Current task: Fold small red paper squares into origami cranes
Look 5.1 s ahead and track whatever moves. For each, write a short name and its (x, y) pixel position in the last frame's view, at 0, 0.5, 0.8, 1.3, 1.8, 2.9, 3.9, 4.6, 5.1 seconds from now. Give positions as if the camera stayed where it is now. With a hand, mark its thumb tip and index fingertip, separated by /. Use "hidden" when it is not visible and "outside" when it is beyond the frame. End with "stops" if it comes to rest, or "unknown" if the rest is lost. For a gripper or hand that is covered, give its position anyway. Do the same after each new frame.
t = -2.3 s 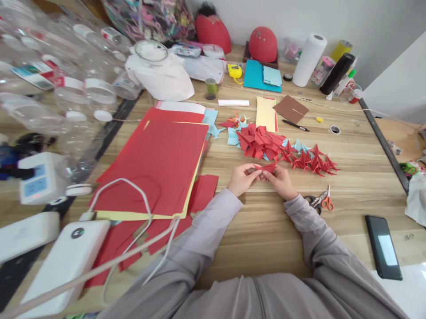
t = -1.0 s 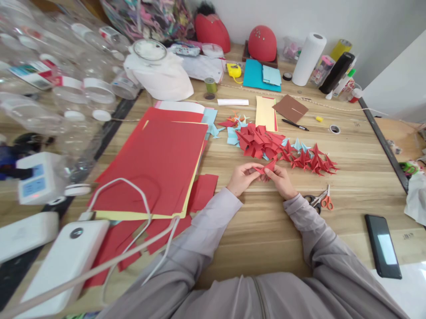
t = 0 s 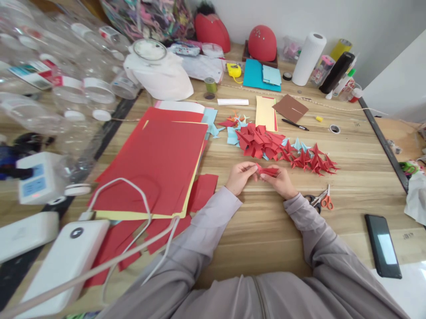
left hand: (261, 168)/(260, 169) (261, 169)/(260, 170) (263, 169)/(262, 169) (265, 172)/(262, 170) (263, 172)/(260, 168) (264, 174)/(261, 169) (257, 163)/(257, 164) (267, 176)/(264, 173) (266, 179)/(262, 174)
right hand: (260, 175)/(262, 175) (264, 170)/(262, 176) (264, 170)/(262, 175) (263, 170)/(262, 175) (265, 169)/(262, 175) (266, 171)/(263, 175) (263, 171)/(263, 174) (265, 168)/(267, 173) (267, 166)/(268, 173)

